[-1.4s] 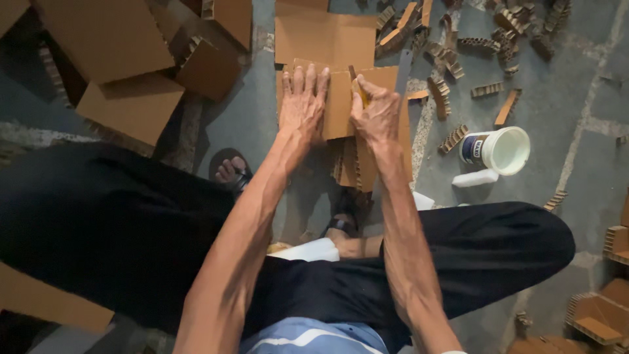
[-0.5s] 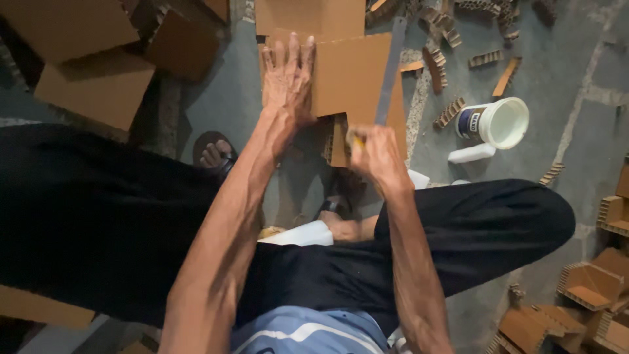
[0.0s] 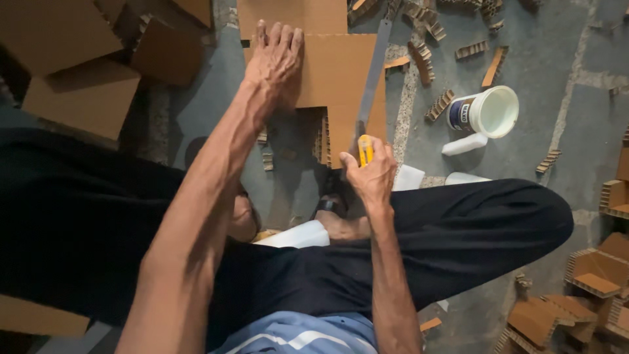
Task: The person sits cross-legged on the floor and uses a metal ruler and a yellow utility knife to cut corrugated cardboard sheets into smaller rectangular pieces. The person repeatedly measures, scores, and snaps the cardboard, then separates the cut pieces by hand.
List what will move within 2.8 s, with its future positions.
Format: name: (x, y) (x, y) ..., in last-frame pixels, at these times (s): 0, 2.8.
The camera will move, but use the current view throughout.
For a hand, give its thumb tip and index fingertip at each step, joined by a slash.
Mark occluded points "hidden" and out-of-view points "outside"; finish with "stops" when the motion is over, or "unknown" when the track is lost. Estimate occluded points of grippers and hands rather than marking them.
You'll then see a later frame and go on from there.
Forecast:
yellow utility knife: (365, 150) (353, 165)
metal ruler: (374, 79) (318, 88)
right hand: (344, 152)/(367, 137) (338, 161)/(345, 146)

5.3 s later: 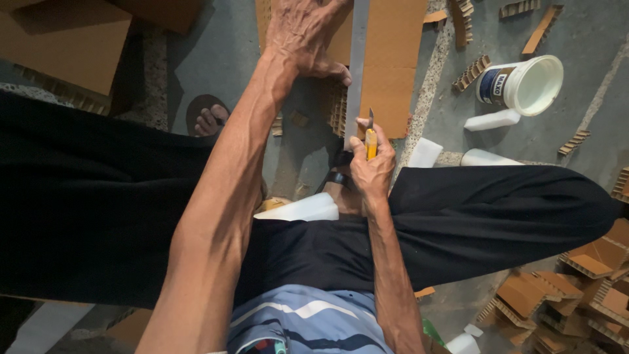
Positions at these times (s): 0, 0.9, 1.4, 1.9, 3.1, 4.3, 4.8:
yellow utility knife: (371, 146) (372, 145) (371, 145) (369, 143) (386, 68) (376, 134) (379, 155)
metal ruler: (357, 69) (358, 66) (357, 66) (355, 60) (360, 53) hidden (354, 60)
L-shaped cardboard sheet: hidden hidden hidden (349, 30) (355, 28) hidden (363, 37)
right hand: (355, 141)/(360, 121) (353, 140)/(360, 122) (353, 140)/(360, 123) (354, 141)/(360, 123) (384, 62)/(399, 33) (370, 123)/(370, 103) (367, 151)/(380, 141)

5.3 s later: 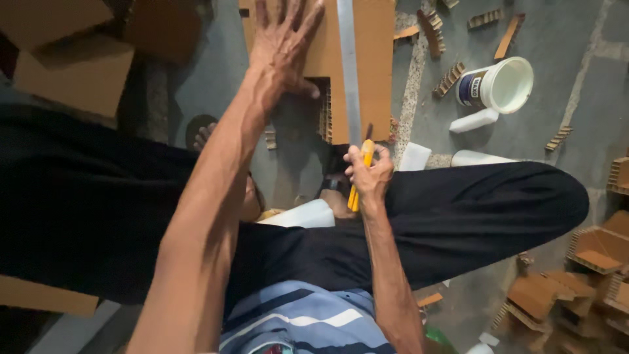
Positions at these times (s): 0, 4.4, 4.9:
yellow utility knife: (365, 162) (343, 168) (348, 96)
metal ruler: (349, 67) (363, 42) (363, 42)
L-shaped cardboard sheet: (329, 41) (328, 53) (324, 53)
left hand: (314, 95)/outside (314, 78)/(311, 18) (306, 84)/(311, 2)
right hand: (352, 146)/(365, 144) (337, 161)/(341, 141) (345, 89)/(353, 69)

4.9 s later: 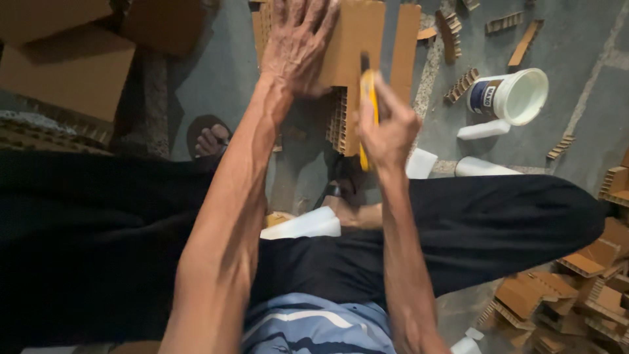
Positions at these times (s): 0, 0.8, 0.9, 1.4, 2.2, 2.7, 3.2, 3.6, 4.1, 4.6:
yellow utility knife: (369, 103) (366, 56) (363, 94) (383, 163) (360, 138) (362, 136) (386, 43) (376, 17) (356, 92) (379, 95)
metal ruler: (389, 44) (389, 44) (389, 44) (384, 63) (383, 38) (370, 38) (399, 20) (399, 20) (399, 20) (387, 48)
L-shaped cardboard sheet: (342, 51) (337, 46) (343, 47) (343, 45) (376, 30) (356, 41) (344, 26) (347, 21) (350, 23) (343, 45)
left hand: (320, 82)/outside (324, 80)/(329, 4) (325, 81)/(329, 3) (321, 87)/outside (351, 106)/(312, 25) (335, 159)/(344, 66) (333, 150)/(341, 63) (341, 154)/(347, 61) (338, 152)/(343, 60) (350, 77)/outside
right hand: (367, 96)/(377, 75) (361, 35)/(364, 24) (354, 75)/(357, 68) (368, 151)/(386, 148) (352, 120)/(352, 118) (359, 117)/(360, 114) (393, 19)/(395, 5) outside (359, 91)/(357, 88) (373, 81)/(386, 76)

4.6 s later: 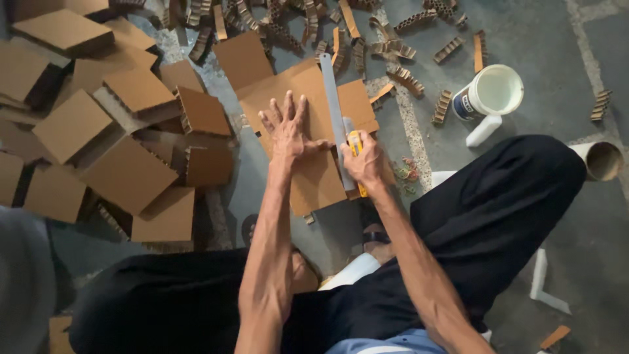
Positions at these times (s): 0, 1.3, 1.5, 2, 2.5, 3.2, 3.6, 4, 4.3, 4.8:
yellow utility knife: (356, 149) (351, 149) (352, 150) (352, 149) (351, 149) (351, 146) (340, 117) (335, 113) (336, 108) (355, 157)
left hand: (330, 149)/(301, 100) (331, 150)/(300, 93) (330, 150)/(300, 94) (330, 150)/(301, 94) (329, 149)/(306, 93) (330, 148)/(312, 94) (324, 145)/(310, 95) (321, 141)/(312, 97) (323, 138)/(313, 94) (325, 145)/(311, 94)
right hand: (343, 143)/(354, 134) (339, 149)/(343, 137) (339, 149)/(343, 138) (339, 150)/(343, 137) (339, 149)/(342, 137) (340, 148)/(342, 134) (337, 115)/(342, 97) (329, 100)/(328, 100) (336, 107)/(334, 110) (347, 150)/(350, 142)

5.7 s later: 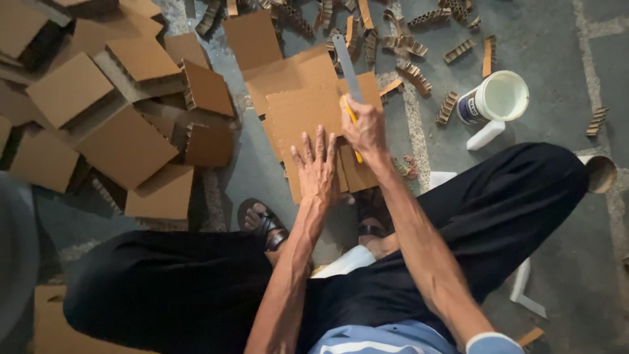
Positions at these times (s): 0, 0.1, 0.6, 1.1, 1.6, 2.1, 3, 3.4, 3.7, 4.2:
yellow utility knife: (351, 118) (347, 115) (345, 104) (352, 137) (336, 113) (332, 110) (384, 158) (365, 160) (363, 160) (360, 161)
metal ruler: (355, 93) (355, 93) (355, 93) (355, 93) (355, 93) (355, 93) (368, 102) (360, 112) stops
L-shaped cardboard sheet: (314, 120) (314, 122) (315, 121) (315, 120) (314, 123) (313, 122) (321, 124) (285, 106) (326, 100) (323, 177)
left hand: (347, 201)/(331, 137) (349, 203)/(330, 136) (351, 203)/(332, 136) (349, 199)/(333, 135) (350, 202)/(332, 138) (351, 205)/(331, 139) (310, 164)/(286, 173) (274, 158)/(282, 162) (309, 157)/(294, 154) (307, 158)/(290, 146)
right hand: (346, 106)/(347, 99) (341, 99)/(341, 95) (346, 97)/(347, 99) (347, 129)/(346, 123) (330, 100)/(329, 90) (329, 104)/(332, 104) (370, 156)/(385, 143) (363, 152)/(384, 133) (364, 156)/(363, 133) (382, 139)/(394, 106)

